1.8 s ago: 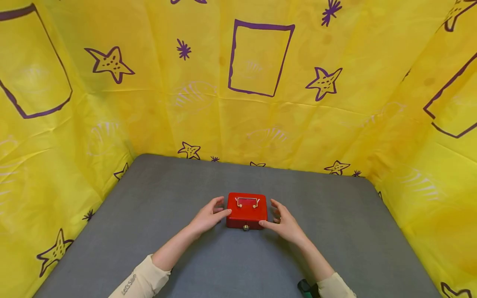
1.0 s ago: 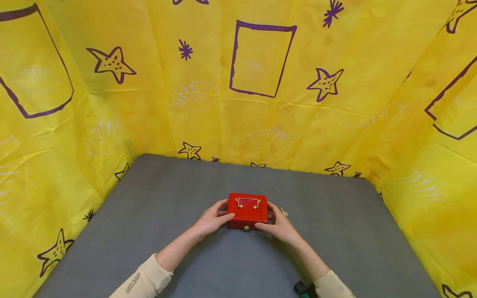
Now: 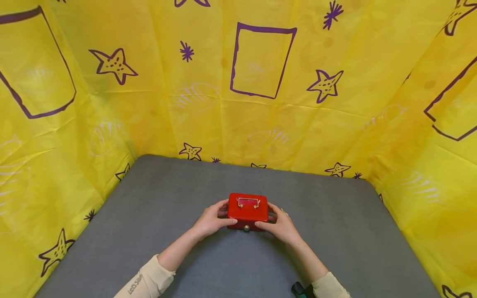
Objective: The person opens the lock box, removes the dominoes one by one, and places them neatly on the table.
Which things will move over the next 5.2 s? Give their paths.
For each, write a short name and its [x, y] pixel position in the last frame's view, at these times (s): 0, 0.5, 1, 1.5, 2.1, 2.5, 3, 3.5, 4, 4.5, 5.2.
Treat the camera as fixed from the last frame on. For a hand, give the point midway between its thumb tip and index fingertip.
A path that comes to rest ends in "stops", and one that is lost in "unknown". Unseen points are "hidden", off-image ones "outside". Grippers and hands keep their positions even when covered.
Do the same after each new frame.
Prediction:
left hand: [231, 212] [229, 209] [226, 206] [225, 201] [225, 197] stops
right hand: [258, 214] [257, 212] [255, 209] [254, 205] [254, 204] [255, 201] [257, 200] [259, 204] [278, 205] [287, 212] [286, 216]

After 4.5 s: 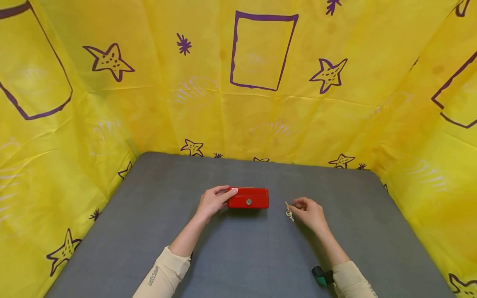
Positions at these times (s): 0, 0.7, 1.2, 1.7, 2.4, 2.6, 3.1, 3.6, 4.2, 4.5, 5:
small silver keys on a ring: [289, 213] [288, 209] [288, 208] [287, 208] [282, 204] [280, 201] [273, 197] [260, 200] [254, 205] [254, 206] [250, 206]
right hand: [290, 207] [290, 210] [290, 212] [288, 213] [282, 207] [280, 205] [273, 201] [261, 204] [254, 209] [253, 211] [249, 212]

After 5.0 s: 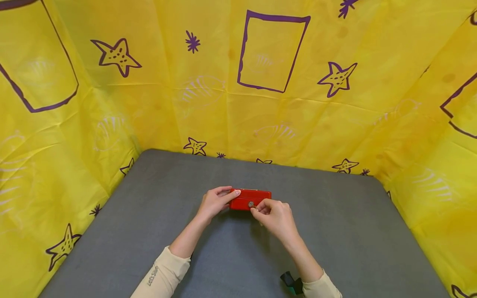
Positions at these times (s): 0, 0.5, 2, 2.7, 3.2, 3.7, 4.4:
right hand: [252, 214] [249, 210] [253, 198] [253, 199] [250, 204] [249, 208] [249, 209]

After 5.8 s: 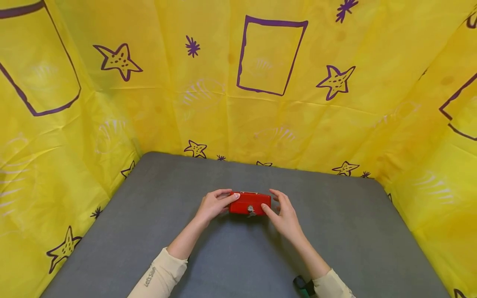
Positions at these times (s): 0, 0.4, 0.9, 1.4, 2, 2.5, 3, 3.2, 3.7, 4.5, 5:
red metal lock box: [250, 204] [250, 205] [250, 207] [250, 212] [249, 216] stops
small silver keys on a ring: [251, 211] [251, 213] [251, 219] [250, 229] [249, 240] stops
left hand: [232, 194] [232, 195] [232, 199] [231, 207] [234, 216] [230, 214] [231, 219] stops
right hand: [264, 199] [263, 201] [263, 205] [262, 212] [260, 219] [262, 221] [261, 218] stops

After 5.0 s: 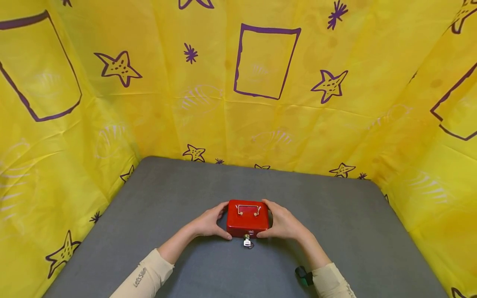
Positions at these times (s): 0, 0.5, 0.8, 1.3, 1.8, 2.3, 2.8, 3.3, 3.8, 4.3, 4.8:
right hand: [257, 218] [257, 214] [258, 208] [260, 198] [264, 193] [264, 190] [265, 195] [264, 200] [267, 208] [258, 212] [243, 220]

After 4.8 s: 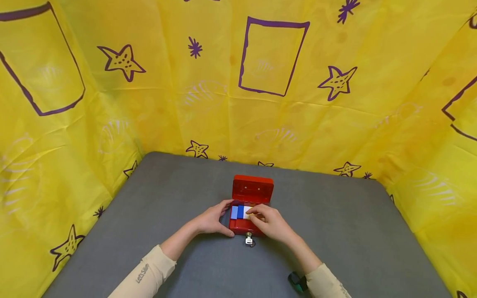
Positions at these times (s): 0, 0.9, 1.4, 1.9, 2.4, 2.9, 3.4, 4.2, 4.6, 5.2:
light blue domino: [234, 212] [234, 212] [233, 215] [233, 218] [233, 220] [233, 220] [233, 220] [235, 217] [240, 217] [251, 216]
right hand: [246, 218] [232, 223] [232, 227] [231, 229] [232, 222] [232, 222] [231, 223] [232, 219] [238, 221] [248, 220]

